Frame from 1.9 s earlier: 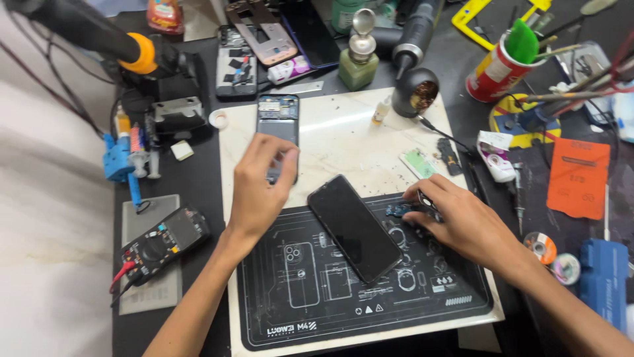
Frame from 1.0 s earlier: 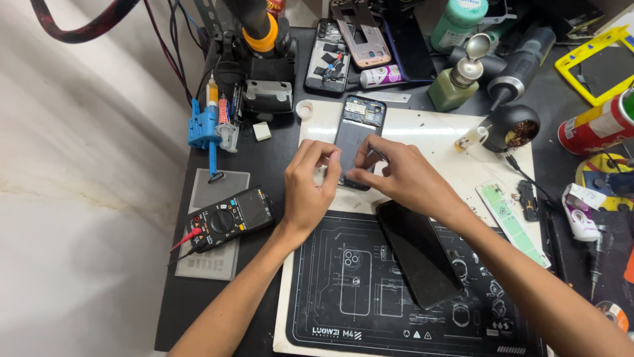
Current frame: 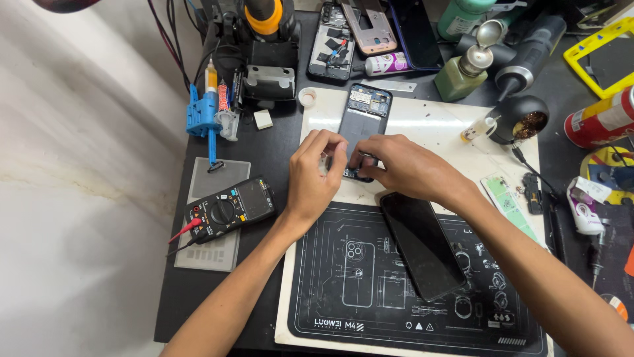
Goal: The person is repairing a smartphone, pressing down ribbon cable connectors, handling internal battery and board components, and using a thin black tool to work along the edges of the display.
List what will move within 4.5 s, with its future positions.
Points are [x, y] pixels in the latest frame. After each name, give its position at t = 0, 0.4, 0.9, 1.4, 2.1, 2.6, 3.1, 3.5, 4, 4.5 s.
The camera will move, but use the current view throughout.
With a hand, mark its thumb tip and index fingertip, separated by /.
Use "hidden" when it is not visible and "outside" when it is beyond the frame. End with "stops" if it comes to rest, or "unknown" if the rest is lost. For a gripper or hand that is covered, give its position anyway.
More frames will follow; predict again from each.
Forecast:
open dark phone housing with mainboard: [363, 131] [362, 133] [367, 139] [370, 143] [370, 142] [371, 143] [370, 144] [371, 144] [368, 140] [368, 140]
small blue circuit board: [354, 173] [355, 172] [351, 179] [353, 182] [353, 183] [353, 184] [352, 185] [354, 186] [348, 177] [348, 177]
thin black curved pry tool: hidden hidden hidden hidden hidden hidden hidden hidden [449, 161] [562, 257]
left hand: [344, 146]/[342, 147] [345, 146]/[342, 146] [342, 144]/[341, 144] [342, 144]/[343, 144] [350, 149]/[350, 150] [348, 147]/[350, 148] [349, 148]/[351, 148] [349, 149]/[352, 149] [348, 150]/[350, 151] [370, 157]/[372, 152]
right hand: [364, 173]/[358, 165] [364, 164]/[358, 156] [359, 180]/[353, 166] [373, 178]/[363, 171] [358, 180]/[353, 164] [354, 180]/[352, 167] [356, 179]/[354, 169] [353, 185]/[353, 172] [448, 182]/[418, 147] [542, 251]/[532, 243]

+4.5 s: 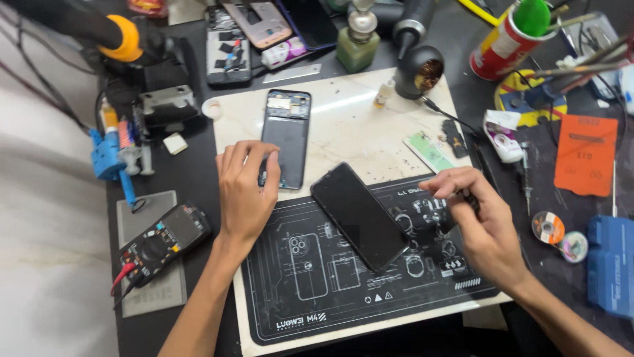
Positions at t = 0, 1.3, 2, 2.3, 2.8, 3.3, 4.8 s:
thin black curved pry tool: [468, 199] [459, 230] [456, 234] [458, 237] [454, 243] [448, 238] [407, 203]
left hand: [274, 158]/[275, 152] [391, 279]/[377, 181] [390, 278]/[376, 178] [390, 278]/[376, 178] [390, 277]/[375, 177] [391, 275]/[364, 171] [391, 270]/[357, 186]
right hand: [452, 199]/[439, 195] [418, 228]/[413, 216] [419, 232]/[416, 219] [420, 234]/[417, 221] [418, 232]/[417, 221] [412, 229]/[415, 224] [380, 189]/[381, 177]

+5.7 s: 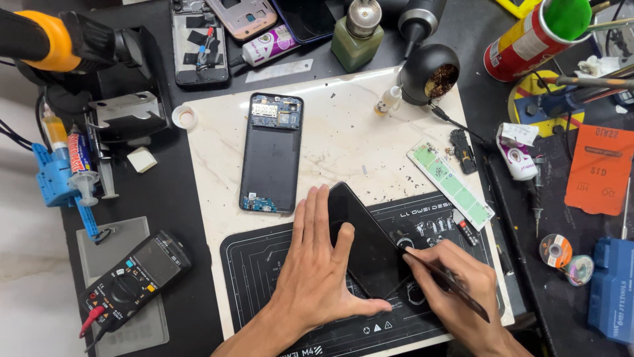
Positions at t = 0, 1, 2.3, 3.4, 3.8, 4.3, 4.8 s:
thin black curved pry tool: [445, 281] [413, 240] [392, 212] [389, 215] [426, 254] [441, 276] [396, 213]
left hand: [389, 312]/[350, 229] [391, 314]/[346, 233] [391, 313]/[341, 236] [392, 319]/[337, 203] [390, 318]/[336, 201] [389, 319]/[339, 201] [392, 320]/[344, 204]
right hand: [409, 262]/[413, 252] [380, 229]/[383, 218] [361, 202]/[369, 201] [360, 202]/[365, 196] [392, 242]/[396, 234] [403, 256]/[407, 249] [363, 202]/[368, 196]

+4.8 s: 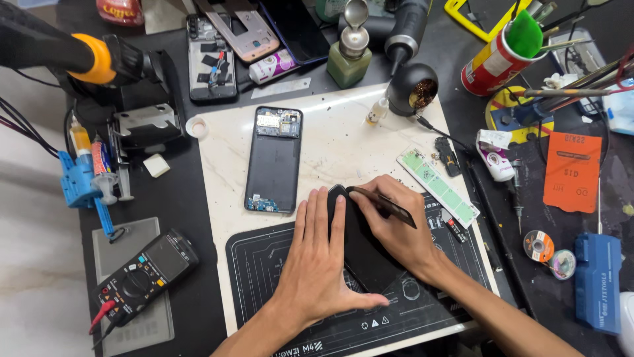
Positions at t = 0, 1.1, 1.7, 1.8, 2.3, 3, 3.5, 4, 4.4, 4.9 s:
black smartphone display assembly: [364, 241] [385, 248] [390, 251] [388, 250] [385, 247] [384, 253] [343, 255] [336, 252] stops
thin black curved pry tool: [384, 205] [454, 205] [457, 213] [456, 215] [450, 215] [471, 232] [467, 227] [438, 231] [435, 232] [431, 244]
left hand: [387, 307]/[337, 199] [324, 221]/[308, 195] [317, 201]/[320, 198] [323, 193]/[324, 189] [355, 160]/[356, 148] [416, 263]/[363, 190] [366, 266]/[360, 197] [368, 266]/[344, 200] [368, 264]/[337, 202] [368, 264]/[336, 204]
right hand: [354, 196]/[358, 192] [414, 195]/[412, 195] [416, 204]/[415, 205] [414, 207]/[413, 208] [412, 208]/[408, 206] [428, 225]/[420, 222] [417, 221]/[418, 216] [397, 234]/[398, 230] [394, 234]/[395, 232] [392, 238]/[394, 233]

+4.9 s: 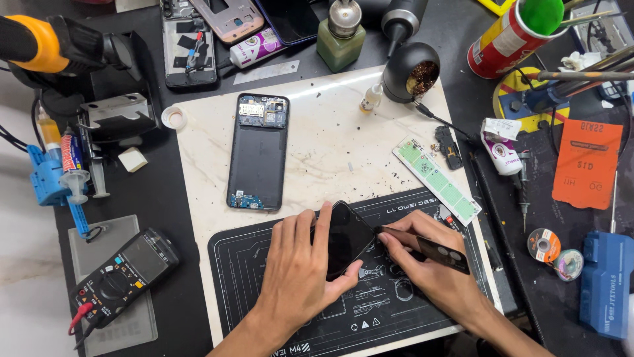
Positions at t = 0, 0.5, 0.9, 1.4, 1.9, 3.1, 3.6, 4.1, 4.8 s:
thin black curved pry tool: [425, 248] [416, 255] [414, 254] [422, 259] [411, 268] [432, 239] [420, 224] [418, 230] [402, 253]
left hand: [357, 268]/[324, 205] [354, 270]/[322, 208] [354, 268]/[322, 207] [352, 272]/[325, 207] [352, 269]/[323, 205] [350, 258]/[316, 199] stops
right hand: [384, 241]/[387, 235] [380, 240]/[382, 232] [378, 238]/[380, 228] [381, 248]/[384, 241] [378, 242]/[383, 236] [385, 233]/[390, 231] [377, 225]/[379, 225] [375, 226]/[378, 225] [371, 231]/[375, 227]

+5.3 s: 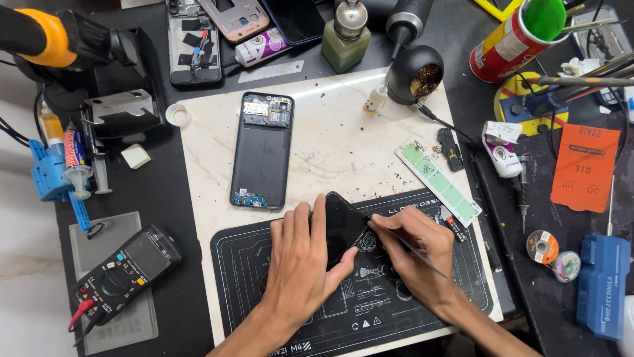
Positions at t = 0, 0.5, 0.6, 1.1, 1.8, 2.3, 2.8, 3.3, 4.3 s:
black smartphone display assembly: [316, 246] [318, 245] [318, 246] [319, 251] [316, 246] [323, 251] [325, 257] [341, 262] [373, 258]
thin black curved pry tool: [409, 248] [408, 222] [410, 224] [416, 223] [440, 235] [439, 240] [437, 240] [440, 240] [427, 226]
left hand: [354, 255]/[318, 200] [355, 255]/[320, 199] [355, 256]/[322, 199] [356, 260]/[322, 202] [361, 255]/[313, 197] [312, 331]/[335, 216] [273, 326]/[376, 236] [310, 331]/[372, 233] [392, 326]/[375, 223]
right hand: [375, 227]/[375, 217] [370, 217]/[369, 214] [370, 219]/[369, 216] [375, 223]/[376, 221] [398, 221]/[402, 222] [393, 223]/[400, 224] [393, 226]/[394, 224] [395, 226]/[398, 225] [388, 217]/[393, 219]

